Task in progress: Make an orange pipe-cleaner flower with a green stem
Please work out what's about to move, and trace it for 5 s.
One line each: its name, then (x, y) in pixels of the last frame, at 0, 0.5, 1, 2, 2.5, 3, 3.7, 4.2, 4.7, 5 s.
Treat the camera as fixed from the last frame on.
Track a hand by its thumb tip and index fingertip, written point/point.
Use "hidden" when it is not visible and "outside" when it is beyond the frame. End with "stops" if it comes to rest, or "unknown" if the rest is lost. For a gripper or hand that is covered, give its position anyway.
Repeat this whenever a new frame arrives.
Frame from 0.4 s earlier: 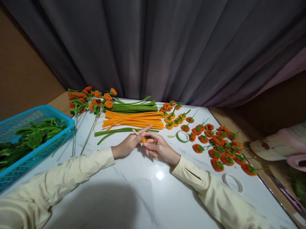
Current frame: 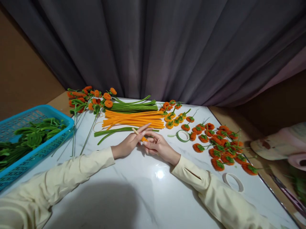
left hand: (145, 133)/(150, 124) (145, 132)/(150, 124) (145, 133)/(152, 125) (145, 134)/(153, 128) (145, 134)/(153, 129) (146, 134)/(154, 136) (146, 133)/(151, 145) (145, 135)/(153, 132) (144, 131)/(153, 137) (144, 128)/(152, 133)

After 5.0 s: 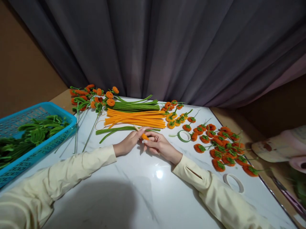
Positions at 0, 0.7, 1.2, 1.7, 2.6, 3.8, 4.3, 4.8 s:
coiled orange pipe cleaner: (144, 137) (137, 126) (138, 125) (137, 124) (137, 124) (137, 124) (135, 122) (133, 122)
wooden stick: (144, 137) (144, 136) (145, 135) (145, 134) (145, 133) (145, 132) (145, 133) (153, 142)
left hand: (146, 128)/(154, 133) (147, 130)/(152, 131) (149, 131)/(151, 141) (147, 129)/(151, 134) (145, 130)/(150, 129) (144, 127)/(140, 133) (142, 125)/(141, 129) (143, 126)/(140, 131)
right hand: (145, 141)/(143, 137) (144, 141)/(141, 141) (144, 141)/(142, 147) (143, 141)/(142, 146) (144, 139)/(143, 144) (144, 139)/(148, 144) (145, 140)/(147, 147) (154, 150)/(158, 159)

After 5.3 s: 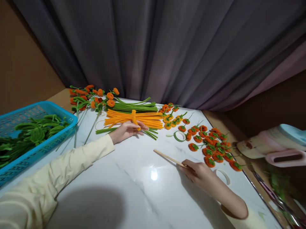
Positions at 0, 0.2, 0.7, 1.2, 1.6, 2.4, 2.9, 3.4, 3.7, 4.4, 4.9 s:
coiled orange pipe cleaner: (135, 120) (133, 121) (132, 124) (134, 121) (137, 128) (130, 139) (128, 128) (142, 129) (146, 130) (141, 123) (137, 121)
wooden stick: (171, 160) (164, 157) (161, 153) stops
green pipe cleaner: hidden hidden hidden (151, 126) (161, 143) (152, 139) (186, 143) (265, 153) (257, 194) (230, 192) (146, 167)
green pipe cleaner: hidden hidden hidden (146, 127) (154, 133) stops
left hand: (140, 127)/(143, 125) (135, 125)/(138, 122) (132, 116)/(139, 121) (139, 111)/(141, 120) (146, 120)/(141, 130) (145, 125)/(140, 133) (139, 115)/(136, 125) (156, 108)/(154, 125) (164, 101)/(159, 123) (149, 93)/(151, 112) (138, 97)/(145, 109)
right hand: (180, 165)/(185, 175) (177, 162)/(178, 168) (149, 132)/(147, 132) (173, 121)/(166, 123) (167, 136)/(160, 136) (158, 140)/(156, 147) unknown

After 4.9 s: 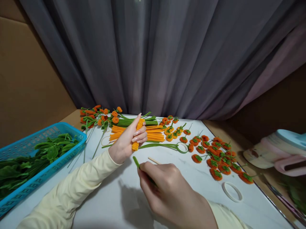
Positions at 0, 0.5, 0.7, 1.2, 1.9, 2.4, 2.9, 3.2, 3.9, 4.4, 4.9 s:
green pipe cleaner: (146, 175) (142, 156) (140, 155) (140, 159) (140, 158) (141, 157) (139, 159) (140, 156) (139, 157) (140, 155) (138, 156)
left hand: (138, 115)/(144, 125) (137, 114)/(143, 126) (136, 114)/(141, 125) (134, 111)/(139, 123) (134, 109)/(140, 125) (138, 112)/(140, 130) (135, 110)/(138, 128) (138, 112)/(140, 130) (137, 114)/(139, 131) (139, 114)/(141, 130) (141, 116)/(144, 124)
right hand: (144, 175)/(146, 186) (145, 166)/(139, 170) (141, 163)/(141, 168) (140, 164)/(142, 177) (141, 164)/(146, 180) (140, 161)/(142, 175) (138, 164)/(141, 181) (139, 160)/(139, 175) (136, 162)/(137, 176) (138, 158)/(139, 171) (136, 163)/(136, 175)

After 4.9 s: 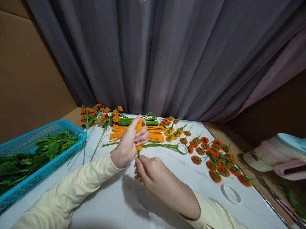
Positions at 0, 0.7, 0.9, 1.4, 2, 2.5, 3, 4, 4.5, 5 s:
coiled orange pipe cleaner: (139, 134) (141, 135) (141, 135) (140, 133) (142, 133) (141, 133) (143, 132) (149, 131) (159, 131) (163, 141)
green pipe cleaner: (139, 155) (140, 155) (141, 155) (142, 154) (143, 159) (141, 155) (143, 154) (153, 151) (178, 135) (174, 132)
left hand: (143, 115)/(146, 123) (143, 112)/(148, 126) (143, 111)/(147, 127) (144, 113)/(146, 127) (146, 115)/(147, 127) (142, 114)/(146, 125) (146, 116)/(149, 128) (150, 112)/(156, 110) (145, 111)/(147, 108) (166, 153)/(167, 142)
right hand: (137, 162)/(137, 175) (138, 159)/(137, 172) (139, 158)/(138, 171) (142, 158)/(145, 168) (142, 155)/(142, 165) (143, 161)/(151, 173) (145, 156)/(148, 168) (155, 153)/(160, 163) (183, 135)/(175, 138) (180, 132)/(171, 132)

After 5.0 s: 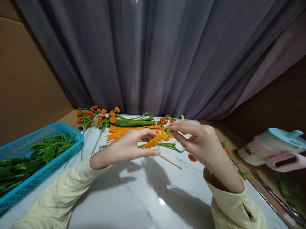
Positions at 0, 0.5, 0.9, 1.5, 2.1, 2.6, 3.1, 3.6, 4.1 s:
coiled orange pipe cleaner: (157, 139) (157, 152) (155, 154) (152, 155) (154, 156) (152, 168) (153, 177) (153, 178) (148, 178)
green pipe cleaner: (167, 130) (165, 130) (163, 133) (163, 133) (162, 135) (162, 166) (163, 179) stops
left hand: (159, 151)/(161, 141) (161, 152)/(168, 156) (166, 150)/(165, 157) (159, 147)/(165, 156) (160, 140)/(167, 154) (160, 161)/(158, 172) (161, 172)/(158, 183) stops
right hand: (173, 130)/(165, 131) (173, 130)/(164, 130) (169, 133)/(160, 134) (170, 133)/(159, 133) (170, 135)/(158, 135) (166, 165)/(163, 170) (165, 179)/(162, 185) (165, 178)/(162, 186) (163, 177)/(161, 185)

